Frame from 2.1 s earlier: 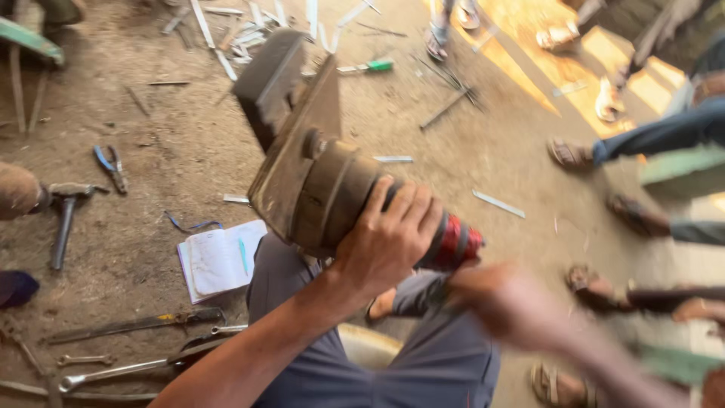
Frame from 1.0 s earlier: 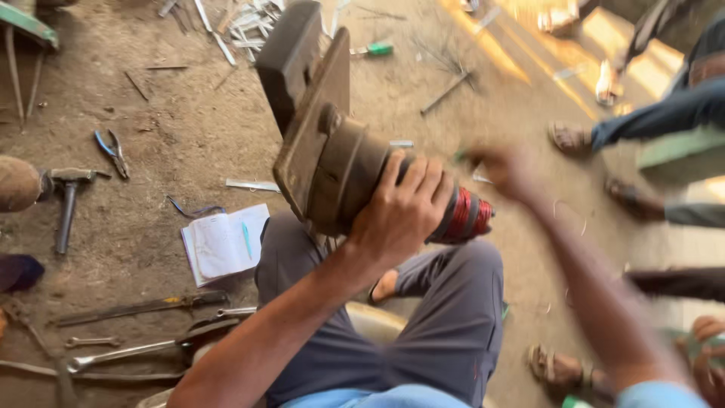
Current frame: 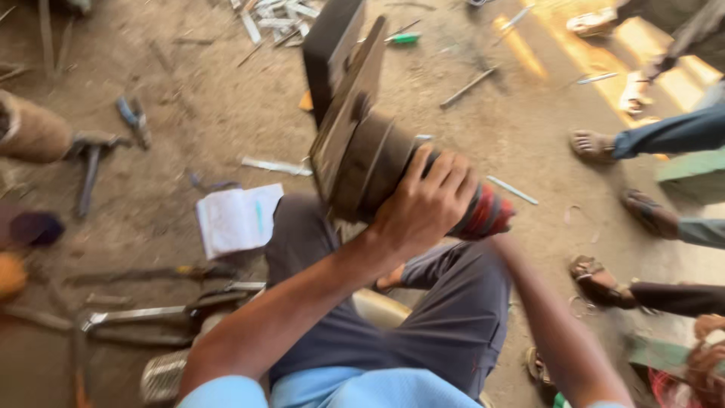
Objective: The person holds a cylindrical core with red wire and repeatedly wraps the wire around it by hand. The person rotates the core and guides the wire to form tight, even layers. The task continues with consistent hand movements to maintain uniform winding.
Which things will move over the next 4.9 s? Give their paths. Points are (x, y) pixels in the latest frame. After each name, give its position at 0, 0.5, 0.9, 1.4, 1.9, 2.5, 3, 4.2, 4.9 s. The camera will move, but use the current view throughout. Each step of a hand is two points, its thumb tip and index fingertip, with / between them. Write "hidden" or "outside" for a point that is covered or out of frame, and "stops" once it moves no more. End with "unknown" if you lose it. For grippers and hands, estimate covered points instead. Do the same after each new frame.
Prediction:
stepped winding core with red wire: (402, 179) (404, 179) (399, 173) (401, 171) (391, 163) (401, 166) (404, 156) (423, 173) (435, 147)
small green cloth scrap: hidden hidden hidden hidden (424, 241) (477, 249) (508, 224) hidden (456, 216)
left hand: (457, 192)/(464, 164) (459, 197)/(466, 170) (454, 193)/(463, 165) (450, 189)/(459, 163) (441, 178)/(452, 151) (449, 183)/(462, 156) (459, 175)/(467, 149) (450, 191)/(483, 150) (428, 161)/(462, 112)
right hand: (452, 206)/(448, 196) (444, 250)/(433, 237) (451, 212)/(446, 208) (442, 226)/(432, 220) (438, 241)/(417, 236) (508, 246)/(489, 239) (544, 231)/(522, 221) (467, 179)/(462, 159) (463, 216)/(461, 216)

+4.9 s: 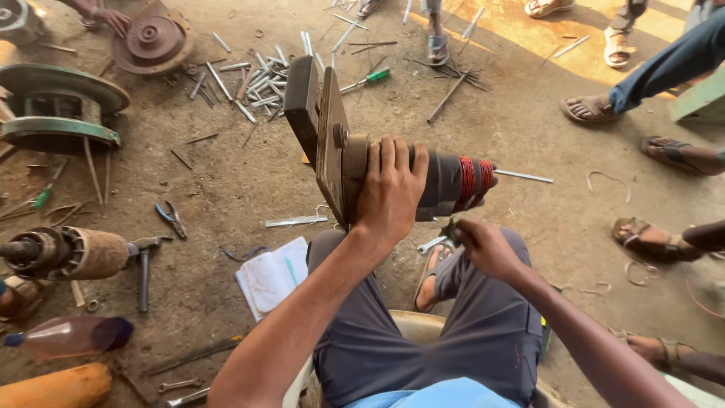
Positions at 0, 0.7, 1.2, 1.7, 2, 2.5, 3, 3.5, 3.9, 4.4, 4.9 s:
stepped winding core with red wire: (402, 179) (375, 197) (395, 191) (386, 183) (385, 183) (374, 180) (374, 193) (394, 186) (400, 182) (404, 184) (409, 185)
small green cloth scrap: (451, 231) (457, 180) (463, 136) (438, 249) (441, 240) (419, 253) (425, 254) (433, 255) (432, 259) (435, 253) (437, 251)
left hand: (401, 191)/(413, 145) (388, 195)/(385, 164) (411, 188)/(409, 157) (402, 185)/(431, 152) (404, 180)/(420, 158) (394, 178)/(411, 156) (400, 189)/(407, 169) (414, 185)/(432, 161) (423, 180)/(441, 158) stops
right hand: (456, 230)/(455, 230) (427, 191)/(418, 188) (499, 131)/(489, 130) (459, 260)/(450, 253) (464, 245)/(448, 242) (431, 252)/(416, 246) (421, 209)/(415, 205) (439, 256)/(434, 256) (445, 253)/(439, 260) (446, 254)/(440, 259) (446, 255)/(447, 259)

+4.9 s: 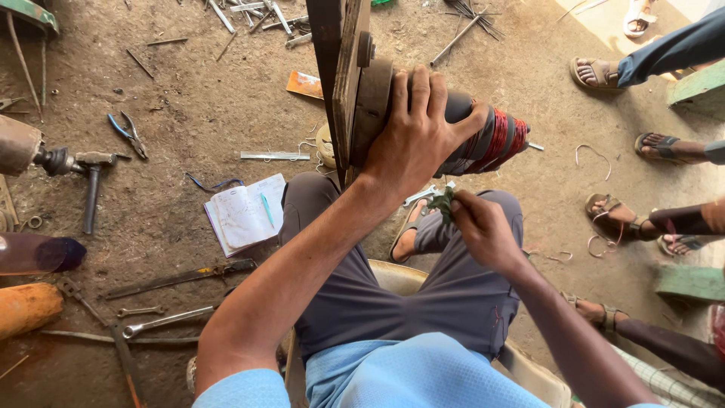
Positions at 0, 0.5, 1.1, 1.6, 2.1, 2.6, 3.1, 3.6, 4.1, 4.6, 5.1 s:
stepped winding core with red wire: (428, 122) (419, 125) (426, 126) (429, 129) (429, 136) (435, 137) (433, 113) (406, 101) (405, 125) (410, 131) (411, 116)
small green cloth scrap: (443, 202) (432, 211) (446, 205) (436, 222) (473, 153) (508, 87) (509, 139) (442, 205) (448, 152) (454, 102) (482, 73)
left hand: (445, 126)/(478, 98) (437, 127)/(470, 100) (444, 129)/(477, 102) (450, 129)/(482, 103) (449, 126)/(450, 98) (456, 131)/(457, 102) (451, 113)/(457, 80) (417, 103)/(427, 66) (430, 125)/(434, 92) (433, 135)/(437, 103) (435, 112)/(442, 78)
right hand: (453, 206)/(452, 210) (442, 213)/(434, 217) (457, 206)/(460, 215) (445, 220)/(437, 213) (436, 156)/(422, 139) (533, 89)/(526, 87) (563, 141)/(542, 138) (466, 219)/(449, 205) (427, 190)/(414, 174) (480, 99)/(462, 100) (523, 68)/(520, 70)

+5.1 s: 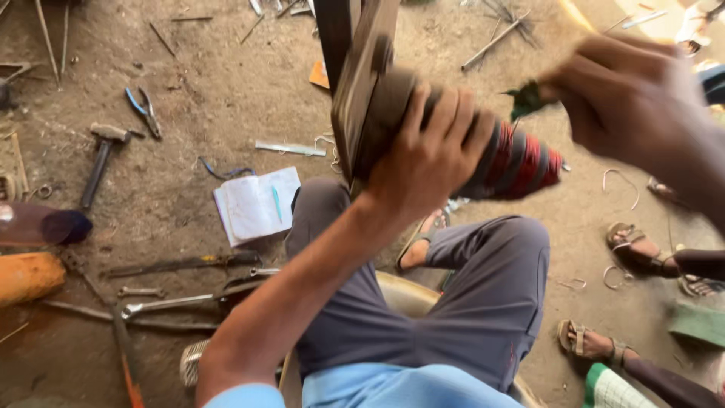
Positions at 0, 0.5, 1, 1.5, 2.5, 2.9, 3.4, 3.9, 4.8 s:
stepped winding core with red wire: (442, 142) (419, 142) (417, 140) (406, 138) (424, 121) (433, 126) (455, 140) (438, 125) (430, 118)
small green cloth scrap: (526, 100) (380, 240) (407, 235) (378, 229) (410, 249) (434, 251) (623, 119) (503, 229) (531, 188)
left hand: (469, 140)/(483, 106) (420, 149)/(448, 105) (405, 143)/(427, 93) (408, 148)/(409, 89) (425, 138)/(470, 90) (435, 132)/(480, 79) (473, 143)/(495, 102) (458, 119)/(474, 77) (454, 105)/(465, 68)
right hand: (573, 101)/(569, 102) (393, 257)/(392, 252) (408, 244)/(407, 242) (383, 228)/(375, 233) (421, 269)/(420, 260) (447, 264)/(447, 269) (654, 186)/(641, 162) (550, 247)/(521, 238) (555, 231)/(531, 205)

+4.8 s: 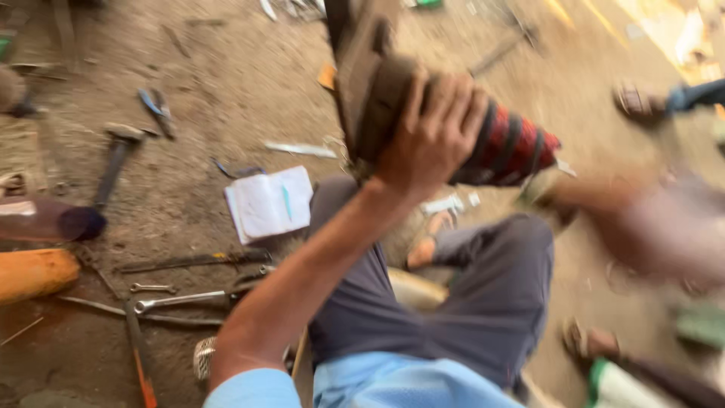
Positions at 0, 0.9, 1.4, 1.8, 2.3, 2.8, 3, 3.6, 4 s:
stepped winding core with red wire: (444, 130) (441, 117) (442, 119) (449, 137) (449, 137) (448, 136) (444, 115) (457, 146) (457, 148)
small green cloth scrap: (536, 195) (459, 241) (446, 254) hidden hidden hidden (479, 239) (516, 171) hidden
left hand: (466, 118)/(477, 87) (459, 107)/(469, 77) (461, 109)/(468, 80) (470, 134)/(481, 103) (471, 134)/(481, 101) (472, 132)/(479, 99) (466, 111)/(472, 76) (484, 146)/(496, 111) (476, 145)/(489, 110)
right hand: (558, 235)/(536, 211) (497, 236)/(475, 230) (484, 255)/(459, 237) (468, 199)/(459, 192) (457, 193)/(456, 188) (475, 189)/(450, 172) (519, 242)/(493, 222) (569, 185)/(553, 177) (467, 194)/(465, 185)

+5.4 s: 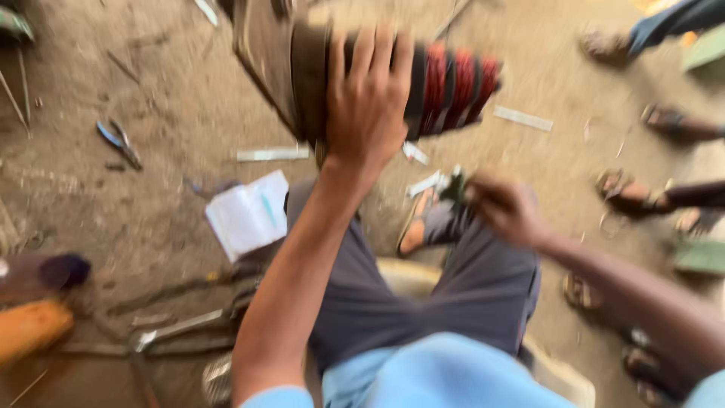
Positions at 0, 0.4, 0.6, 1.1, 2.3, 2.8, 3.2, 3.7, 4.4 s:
stepped winding core with red wire: (383, 85) (373, 87) (376, 88) (386, 94) (404, 125) (408, 128) (410, 114) (413, 117) (406, 119)
small green cloth scrap: (455, 190) (436, 206) (433, 208) (422, 218) (469, 24) (457, 49) (508, 42) (527, 73) hidden
left hand: (386, 88)/(403, 34) (373, 83)/(382, 29) (377, 81)/(386, 31) (392, 82)/(396, 37) (430, 117)/(435, 80) (431, 122)/(435, 83) (424, 111)/(426, 69) (423, 114)/(432, 72) (422, 109)/(425, 71)
right hand: (477, 204)/(467, 196) (454, 209)/(445, 198) (449, 201)/(444, 204) (431, 212)/(423, 223) (497, 75)/(476, 67) (481, 76)/(476, 74) (546, 80)/(510, 78) (545, 117)/(530, 105) (420, 208)/(408, 201)

